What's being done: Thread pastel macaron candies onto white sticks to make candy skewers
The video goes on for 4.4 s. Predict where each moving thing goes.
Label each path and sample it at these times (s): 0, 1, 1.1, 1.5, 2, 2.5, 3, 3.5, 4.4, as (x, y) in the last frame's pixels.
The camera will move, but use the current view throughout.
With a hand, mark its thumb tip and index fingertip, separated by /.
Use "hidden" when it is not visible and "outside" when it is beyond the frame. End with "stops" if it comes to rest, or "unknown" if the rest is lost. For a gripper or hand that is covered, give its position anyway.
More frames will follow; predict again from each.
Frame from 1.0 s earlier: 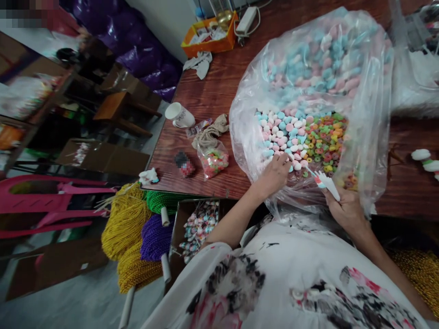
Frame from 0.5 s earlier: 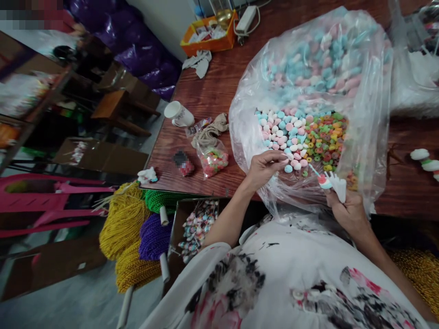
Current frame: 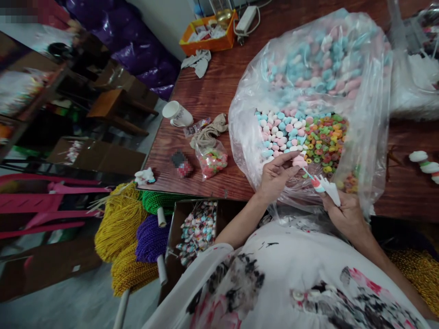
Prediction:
bundle of white sticks: (331, 191) (331, 191) (333, 190) (334, 190) (339, 189) (378, 184) (369, 186) (362, 188) (331, 194)
candy skewer on white stick: (318, 185) (314, 185) (315, 185) (314, 184) (321, 187) (351, 179) (346, 182) (341, 185) (320, 186)
pink macaron candy: (299, 162) (303, 166) (304, 167) (304, 165) (318, 181) (350, 168) (343, 171) (337, 174) (314, 180)
left hand: (301, 169)/(299, 153) (306, 173)/(305, 163) (307, 173)/(305, 163) (307, 176)/(309, 161) (317, 188)/(325, 179) (306, 161)/(305, 161) (297, 165)/(300, 164) (311, 170)/(310, 171) (312, 175)/(311, 169)
right hand: (323, 197)/(329, 209) (316, 195)/(321, 211) (315, 194)/(319, 209) (314, 193)/(317, 210) (317, 192)/(320, 211) (345, 186)/(343, 193) unknown

